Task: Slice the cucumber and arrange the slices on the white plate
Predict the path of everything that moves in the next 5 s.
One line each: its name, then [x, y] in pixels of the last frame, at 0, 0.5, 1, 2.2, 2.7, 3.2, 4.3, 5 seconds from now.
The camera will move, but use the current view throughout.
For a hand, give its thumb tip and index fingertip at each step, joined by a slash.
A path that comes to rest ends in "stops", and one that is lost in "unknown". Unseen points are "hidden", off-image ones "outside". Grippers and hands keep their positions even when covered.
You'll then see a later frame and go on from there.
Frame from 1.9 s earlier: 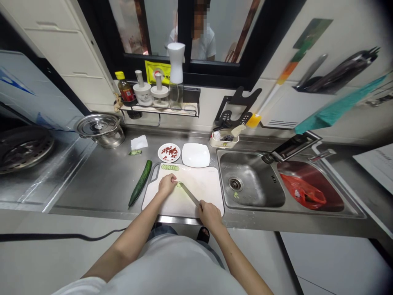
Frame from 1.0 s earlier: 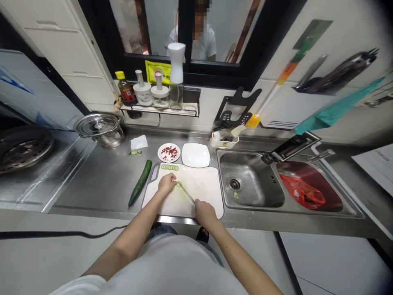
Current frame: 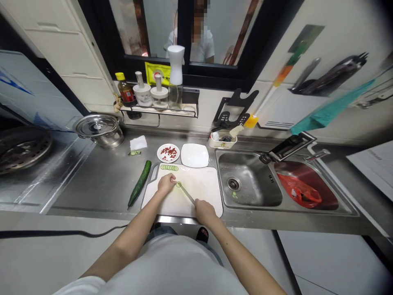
kitchen knife with black handle: [189, 194] [188, 194] [189, 193] [195, 194] stops
round cucumber slice: [178, 184] [178, 184] [179, 183] [180, 184] [180, 184] [171, 178] hidden hidden
left hand: [175, 182]/[174, 179] [175, 182]/[174, 179] [175, 182]/[174, 179] [178, 183]/[178, 182] [178, 184]/[178, 183] [170, 177]/[169, 177] [168, 170]/[168, 168] [174, 169]/[177, 167]

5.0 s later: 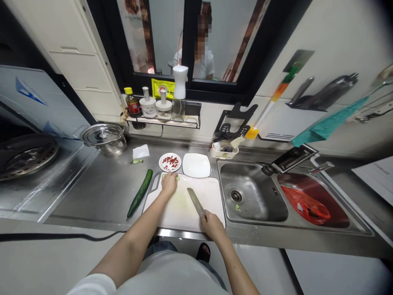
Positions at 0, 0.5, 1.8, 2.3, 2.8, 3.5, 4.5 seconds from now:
round cucumber slice: [177, 177] [178, 183] [178, 195] stops
left hand: [175, 179]/[178, 176] [175, 183]/[176, 181] [174, 193]/[175, 190] stops

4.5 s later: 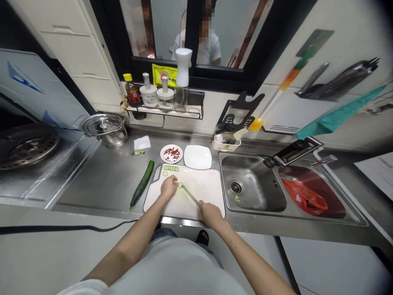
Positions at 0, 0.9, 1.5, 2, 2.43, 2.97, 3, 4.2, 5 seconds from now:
kitchen knife with black handle: [193, 197] [190, 193] [193, 193] [200, 188] [199, 192] [201, 188] stops
left hand: [175, 183]/[177, 180] [175, 183]/[177, 180] [176, 183]/[177, 180] [180, 185]/[180, 184] [181, 185]/[180, 183] [180, 185]/[181, 182] [179, 185]/[181, 182] [171, 173]/[172, 168] [175, 172]/[177, 170]
right hand: [204, 208]/[201, 207] [203, 200]/[200, 200] [204, 202]/[202, 203] [207, 199]/[206, 198] [206, 203]/[206, 192] [209, 200]/[211, 203] stops

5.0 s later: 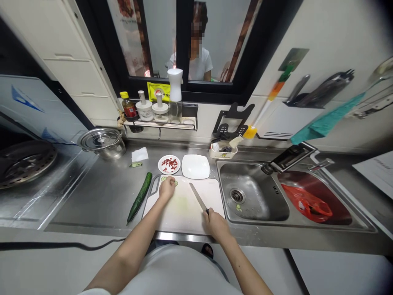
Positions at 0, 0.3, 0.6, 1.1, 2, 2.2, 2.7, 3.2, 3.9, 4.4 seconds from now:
kitchen knife with black handle: [199, 198] [199, 198] [200, 198] [197, 201] [193, 209] [193, 209] stops
round cucumber slice: [176, 183] [181, 193] stops
left hand: [172, 183]/[175, 181] [176, 192]/[178, 190] [177, 194]/[178, 191] [176, 193]/[175, 189] stops
right hand: [206, 211]/[208, 215] [206, 211]/[207, 215] [207, 211]/[208, 215] [206, 214]/[208, 217] [201, 222]/[204, 225] [201, 223]/[204, 225] [200, 223]/[202, 225] [199, 221]/[201, 222] [200, 221]/[201, 222] [202, 216]/[204, 217]

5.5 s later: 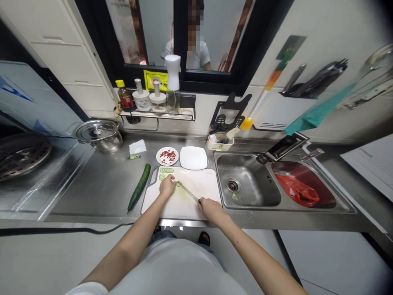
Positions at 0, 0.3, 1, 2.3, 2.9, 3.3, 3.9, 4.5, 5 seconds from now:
round cucumber slice: [178, 184] [178, 184] [178, 184] [179, 185] [179, 185] [166, 181] [162, 177] hidden hidden
left hand: [175, 182]/[174, 179] [175, 182]/[173, 179] [175, 182]/[174, 179] [178, 184]/[178, 182] [178, 184]/[178, 184] [166, 180]/[165, 180] [159, 178]/[159, 179] [163, 175]/[164, 174] [171, 170]/[171, 169]
right hand: [200, 203]/[201, 205] [200, 203]/[201, 205] [202, 206]/[203, 208] [204, 209]/[206, 212] [202, 204]/[204, 208] stops

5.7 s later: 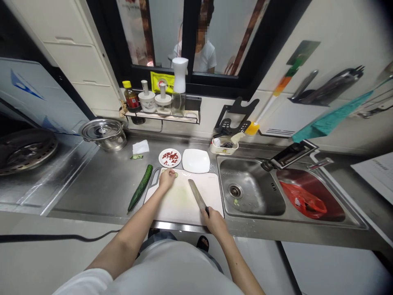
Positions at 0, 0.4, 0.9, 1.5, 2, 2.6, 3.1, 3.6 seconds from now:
kitchen knife with black handle: [198, 197] [198, 196] [198, 197] [193, 203] stops
round cucumber slice: [176, 175] [178, 187] stops
left hand: [175, 174]/[174, 173] [178, 184]/[180, 184] [178, 182]/[179, 182] [176, 186]/[178, 186] stops
right hand: [204, 209]/[205, 213] [203, 208]/[205, 214] [203, 209]/[205, 213] [201, 215]/[203, 218] stops

